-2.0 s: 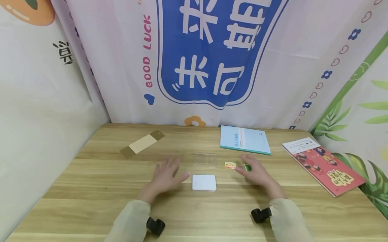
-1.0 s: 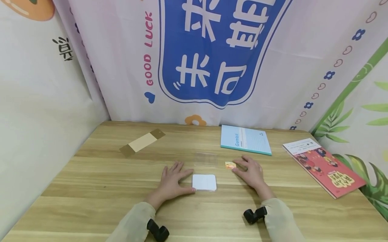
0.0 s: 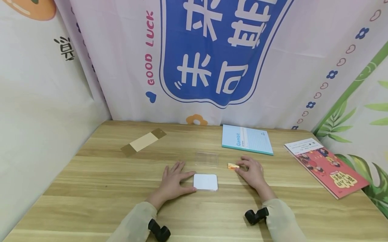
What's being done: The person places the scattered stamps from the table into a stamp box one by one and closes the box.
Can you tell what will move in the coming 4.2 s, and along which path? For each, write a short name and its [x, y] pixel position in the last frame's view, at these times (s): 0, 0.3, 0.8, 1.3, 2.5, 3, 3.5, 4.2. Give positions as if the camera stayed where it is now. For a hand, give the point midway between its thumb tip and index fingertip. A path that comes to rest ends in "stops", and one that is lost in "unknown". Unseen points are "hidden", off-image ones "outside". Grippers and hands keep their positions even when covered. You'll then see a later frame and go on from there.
yellow-orange stamp: [233, 166] [233, 166] [234, 167] [234, 167] [234, 166] [234, 163] [225, 160] [204, 177]
right hand: [230, 167] [230, 166] [230, 166] [230, 167] [230, 166] [232, 162] [223, 159] [201, 173]

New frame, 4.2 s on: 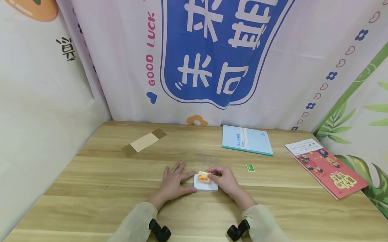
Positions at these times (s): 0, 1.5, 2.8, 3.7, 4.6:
right hand: [202, 174] [198, 179] [203, 171] [248, 165] [247, 167]

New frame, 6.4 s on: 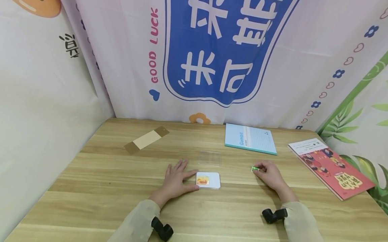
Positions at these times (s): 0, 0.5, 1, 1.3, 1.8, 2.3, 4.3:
green stamp: [255, 169] [255, 168] [256, 169] [255, 169] [255, 167] [255, 167] [216, 179]
right hand: [249, 169] [249, 167] [248, 168] [248, 169] [247, 168] [249, 165] [208, 177]

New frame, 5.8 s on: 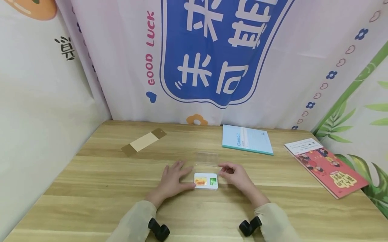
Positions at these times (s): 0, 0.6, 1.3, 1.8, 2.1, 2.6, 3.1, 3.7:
clear plastic box lid: [207, 159] [207, 159] [207, 159] [206, 162] [207, 169] [206, 178] [206, 181] hidden
left hand: [189, 174] [191, 157] [192, 158] [190, 162] [191, 168] [190, 177] [191, 180] unknown
right hand: [213, 169] [213, 159] [211, 159] [211, 161] [213, 168] [211, 176] [210, 180] unknown

